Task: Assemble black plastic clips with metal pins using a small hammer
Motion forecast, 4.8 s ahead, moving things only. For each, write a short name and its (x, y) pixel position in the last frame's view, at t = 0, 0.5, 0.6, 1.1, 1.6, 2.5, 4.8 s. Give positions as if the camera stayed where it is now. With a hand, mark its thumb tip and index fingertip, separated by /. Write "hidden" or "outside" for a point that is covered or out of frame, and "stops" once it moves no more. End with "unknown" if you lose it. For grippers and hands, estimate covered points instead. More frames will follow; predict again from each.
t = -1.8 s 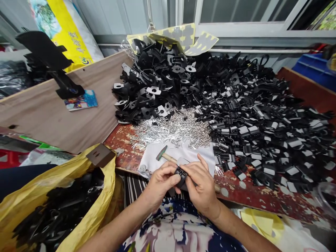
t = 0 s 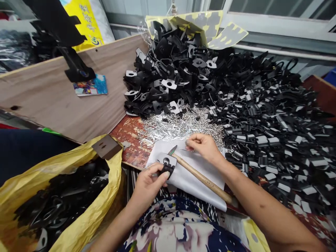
black plastic clip plate with round hole: (167, 165) (177, 160) (177, 161) (177, 162) (176, 162) (163, 165) (140, 181)
left hand: (170, 173)/(169, 175) (180, 163)/(175, 172) (181, 165)/(176, 172) (181, 170)/(179, 177) (178, 170)/(175, 178) (155, 163)/(159, 169) (141, 177)/(148, 180)
right hand: (184, 142)/(185, 144) (186, 162)/(182, 162) (188, 163)/(183, 163) (186, 171)/(178, 161) (185, 172)/(178, 161) (188, 143)/(183, 144) unknown

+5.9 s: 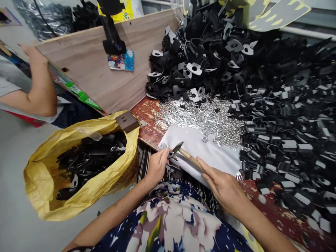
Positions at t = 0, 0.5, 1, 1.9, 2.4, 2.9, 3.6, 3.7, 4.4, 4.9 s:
small hammer with wooden handle: (196, 164) (199, 152) (207, 166) stops
black plastic clip plate with round hole: hidden hidden hidden (191, 143) (184, 142) (184, 143) (183, 145) (186, 147) (213, 151) (206, 153)
small black plastic hinge piece: hidden hidden hidden hidden hidden (292, 113) (213, 155) (212, 155) (211, 148) (205, 153)
right hand: (208, 174)/(199, 158) (207, 161)/(205, 154) (206, 110)/(203, 113) (227, 124)/(220, 123) (293, 112)/(288, 113) (288, 116)/(288, 113) (233, 158)/(222, 148) (229, 161)/(214, 152) (218, 149)/(212, 145) (210, 157)/(203, 152)

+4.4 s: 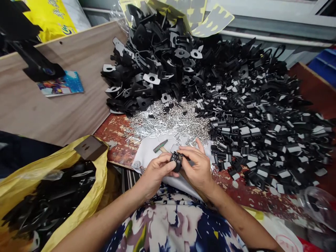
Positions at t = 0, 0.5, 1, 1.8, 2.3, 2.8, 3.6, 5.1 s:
black plastic clip plate with round hole: (176, 162) (173, 164) (161, 159) (158, 159) (171, 156) (168, 157) (162, 153) (156, 152)
small black plastic hinge piece: (177, 157) (173, 163) (159, 164) (156, 163) (170, 161) (164, 162) (158, 160) hidden
left hand: (178, 163)/(180, 163) (174, 166)/(175, 170) (161, 166)/(159, 172) (158, 167)/(158, 167) (173, 164)/(171, 166) (168, 160)/(160, 169) (158, 149)/(162, 156) (154, 147)/(155, 156)
right hand: (183, 156)/(176, 154) (178, 166)/(171, 162) (196, 147)/(189, 143) (193, 139)/(192, 141) (185, 149)/(183, 149) (196, 147)/(192, 147) (171, 158)/(170, 161) (160, 158)/(153, 152)

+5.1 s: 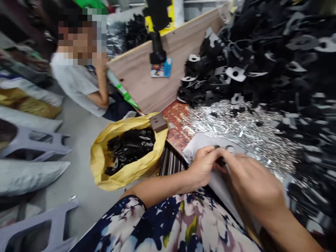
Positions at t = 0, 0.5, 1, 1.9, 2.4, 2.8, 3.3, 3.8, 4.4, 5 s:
small hammer with wooden handle: (243, 207) (243, 207) (227, 184) (228, 179) (236, 182) (241, 194) stops
black plastic clip plate with round hole: (224, 155) (216, 157) (176, 155) (194, 161) hidden hidden hidden hidden hidden hidden
black plastic clip plate with round hole: hidden hidden hidden hidden hidden hidden (234, 174) (231, 177) (225, 175) (243, 184)
small black plastic hinge piece: hidden hidden hidden hidden hidden hidden hidden hidden (257, 182) (272, 184)
left hand: (225, 150)/(218, 158) (219, 161)/(214, 159) (179, 152)/(180, 157) (191, 157)/(196, 163) unknown

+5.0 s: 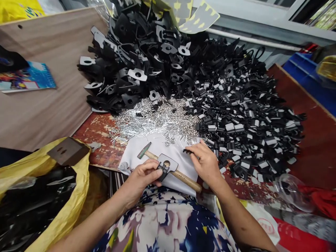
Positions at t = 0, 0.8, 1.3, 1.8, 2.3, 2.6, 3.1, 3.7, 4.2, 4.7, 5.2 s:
small hammer with wooden handle: (175, 174) (175, 174) (175, 174) (175, 174) (175, 174) (175, 174) (175, 174) (175, 174) (175, 174) (166, 167) (157, 160)
black plastic clip plate with round hole: (166, 166) (165, 164) (149, 162) (146, 161) (146, 155) (156, 156) (142, 156) (137, 157) (140, 152) (141, 148) (115, 173)
small black plastic hinge piece: (187, 151) (165, 163) (146, 165) (145, 164) (146, 163) (156, 167) (133, 162) (130, 163) (136, 161) hidden hidden
left hand: (165, 171)/(162, 175) (166, 166)/(165, 170) (146, 168)/(147, 171) (148, 168)/(147, 171) (151, 166)/(150, 167) (164, 168)/(158, 170) (142, 161)/(134, 170) (127, 160)/(129, 166) (134, 151)/(139, 157) (140, 152)/(136, 161) (119, 177)/(119, 167)
right hand: (192, 153)/(184, 152) (169, 168)/(161, 162) (185, 138)/(179, 138) (170, 141)/(168, 144) (170, 142)/(170, 147) (162, 164)/(165, 167) (170, 140)/(167, 144) (168, 138)/(167, 139) (145, 158)/(135, 159) (134, 164)/(134, 171) (150, 171)/(152, 163)

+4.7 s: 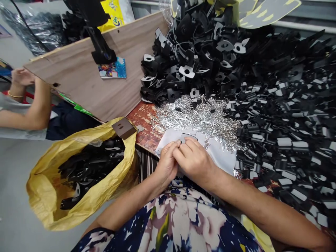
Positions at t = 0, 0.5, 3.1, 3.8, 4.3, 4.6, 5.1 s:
small hammer with wooden handle: (198, 161) (191, 156) (208, 160) stops
black plastic clip plate with round hole: (185, 139) (158, 154) hidden hidden hidden hidden hidden
black plastic clip plate with round hole: hidden hidden (237, 97) (196, 151) (191, 154) (195, 159) (216, 157)
small black plastic hinge piece: hidden hidden hidden (263, 131) (224, 156) (219, 157) (214, 159)
left hand: (183, 142)/(177, 150) (161, 158)/(161, 151) (173, 157)/(169, 160) (196, 154)/(191, 154) (190, 157)/(185, 153) (192, 159)/(191, 159) (217, 164)/(217, 166)
right hand: (180, 151)/(175, 157) (186, 162)/(188, 156) (239, 100)/(237, 91) (261, 134)/(256, 127) (233, 153)/(227, 147) (224, 160)/(220, 156) (221, 158)/(211, 152)

